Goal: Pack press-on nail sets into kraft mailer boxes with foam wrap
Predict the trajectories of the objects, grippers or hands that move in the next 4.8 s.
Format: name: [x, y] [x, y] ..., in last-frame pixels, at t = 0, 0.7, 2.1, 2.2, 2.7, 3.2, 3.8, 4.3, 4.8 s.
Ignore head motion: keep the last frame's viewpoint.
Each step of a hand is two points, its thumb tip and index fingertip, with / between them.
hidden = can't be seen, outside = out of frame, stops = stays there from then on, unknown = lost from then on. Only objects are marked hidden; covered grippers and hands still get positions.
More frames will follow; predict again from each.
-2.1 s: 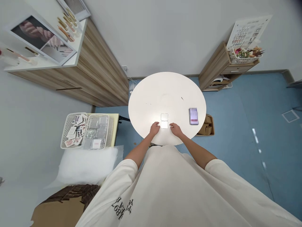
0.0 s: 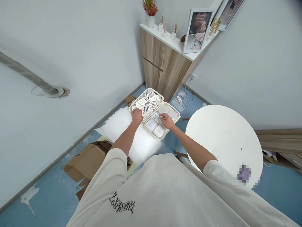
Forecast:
card of pink press-on nails: hidden hidden [146, 120] [148, 119] [179, 123] [230, 151] [247, 173] [239, 169] [239, 166]
left hand: [143, 117]/[142, 113] [143, 118]/[140, 113] [146, 122]/[145, 115] [149, 121]/[147, 113] [170, 119]/[173, 114] [209, 138]/[212, 139] [217, 158]/[218, 157] [212, 161]/[212, 157] [213, 158]/[213, 153]
right hand: [162, 118]/[159, 116] [160, 121]/[157, 119] [154, 114]/[154, 115] [153, 115]/[154, 117] [177, 120]/[175, 118] [216, 142]/[213, 138] [226, 166]/[224, 163] [220, 166]/[218, 162] [222, 164]/[220, 160]

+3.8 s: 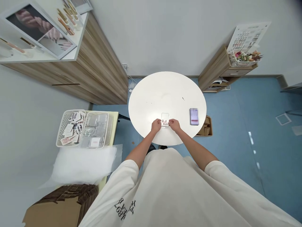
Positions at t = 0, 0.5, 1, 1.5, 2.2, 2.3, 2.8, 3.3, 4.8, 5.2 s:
small clear plastic hinged case: [165, 119] [165, 119] [165, 122] [165, 121] [165, 120] [164, 120] [163, 122] [164, 122] [150, 115] [148, 114]
card of pink press-on nails: [165, 123] [165, 122] [164, 120] [164, 120] [164, 120] [164, 120] [164, 120] [164, 120] [149, 114] [148, 113]
left hand: [160, 123]/[161, 121] [161, 128]/[161, 123] [160, 125]/[160, 120] [162, 119]/[161, 115] [160, 120]/[161, 115] [160, 121]/[161, 117] [159, 127]/[161, 121] [160, 133]/[164, 125] [145, 126]/[149, 118] [144, 125]/[148, 117]
right hand: [170, 124]/[168, 122] [170, 126]/[168, 124] [171, 123]/[169, 121] [169, 119]/[169, 115] [168, 119]/[168, 114] [168, 121]/[168, 115] [168, 127]/[168, 121] [168, 133]/[165, 125] [153, 127]/[151, 118] [151, 124]/[150, 117]

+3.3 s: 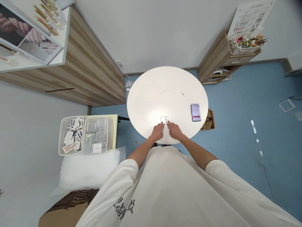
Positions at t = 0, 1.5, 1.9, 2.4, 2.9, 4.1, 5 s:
small clear plastic hinged case: [165, 120] [150, 114] stops
card of pink press-on nails: [165, 120] [149, 114] stops
white foam wrap sheet: hidden hidden hidden hidden hidden [86, 172] [105, 171]
left hand: [162, 133]/[165, 124] [146, 127]/[150, 118] [144, 126]/[148, 117] [144, 133]/[146, 124] [143, 157]/[142, 147] [111, 178]/[112, 169] [124, 169]/[123, 160]
right hand: [170, 132]/[167, 124] [155, 127]/[152, 118] [152, 124]/[150, 117] [155, 129]/[153, 124] [153, 150]/[149, 145] [119, 168]/[121, 165] [133, 160]/[131, 150]

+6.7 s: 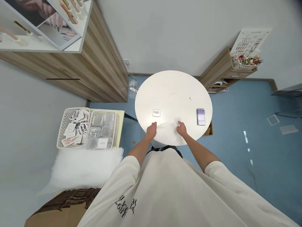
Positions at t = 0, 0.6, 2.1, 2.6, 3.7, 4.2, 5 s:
small clear plastic hinged case: [156, 113] hidden [158, 113] [168, 117] [177, 122] [176, 120] hidden
card of pink press-on nails: [156, 113] hidden [158, 113] [168, 117] [177, 122] [176, 120] hidden
white foam wrap sheet: [161, 131] [165, 109] [173, 114] [174, 115] [179, 115] [177, 114] [177, 112]
left hand: [153, 129]/[156, 125] [170, 111]/[173, 108] [155, 116]/[159, 111] [166, 120]/[168, 115] [176, 125]/[178, 120] [178, 130]/[178, 123] [177, 123]/[180, 121]
right hand: [179, 127]/[178, 121] [180, 126]/[180, 125] [181, 128]/[179, 124] [183, 131]/[180, 126] [185, 132]/[182, 131] [184, 123]/[183, 123] [183, 119]/[183, 121]

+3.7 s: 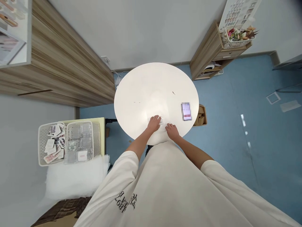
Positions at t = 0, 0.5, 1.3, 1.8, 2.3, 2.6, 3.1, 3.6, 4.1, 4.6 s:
white foam wrap sheet: [162, 113] [158, 113] [158, 111] [158, 111] [157, 118] [157, 116] [157, 114] [158, 116] [158, 116] [159, 114]
left hand: [159, 125]/[161, 120] [161, 131]/[160, 123] [158, 124]/[162, 121] [157, 125]/[161, 119] [158, 132]/[160, 127] [157, 126]/[158, 125] [155, 124]/[159, 116] [156, 126]/[158, 119] [155, 124]/[157, 118] [154, 122]/[156, 114]
right hand: [169, 131]/[167, 130] [167, 122]/[166, 122] [166, 118]/[166, 119] [168, 118]/[167, 113] [164, 130]/[161, 127] [162, 125]/[160, 124] [160, 118]/[160, 117] [161, 126]/[159, 120] [160, 120]/[160, 119] [164, 119]/[164, 114]

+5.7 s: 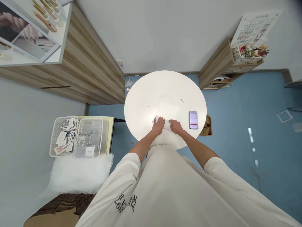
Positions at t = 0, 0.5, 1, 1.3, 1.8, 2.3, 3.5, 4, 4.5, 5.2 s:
white foam wrap sheet: [166, 122] [166, 121] [167, 125] [165, 126] [166, 125] [160, 123] [164, 117] [163, 114] [164, 116] [165, 118]
left hand: [160, 129]/[165, 120] [161, 127]/[166, 120] [164, 131]/[167, 123] [162, 131]/[168, 125] [162, 133]/[168, 127] [156, 130]/[157, 123] [162, 129]/[165, 125] [163, 135]/[166, 126] [163, 134]/[166, 126] [160, 131]/[166, 125]
right hand: [172, 125]/[169, 121] [172, 125]/[169, 119] [173, 127]/[177, 125] [172, 128]/[176, 126] [172, 128]/[175, 126] [165, 129]/[165, 125] [168, 130]/[166, 125] [161, 123]/[160, 121] [167, 112]/[167, 106] [170, 131]/[165, 124]

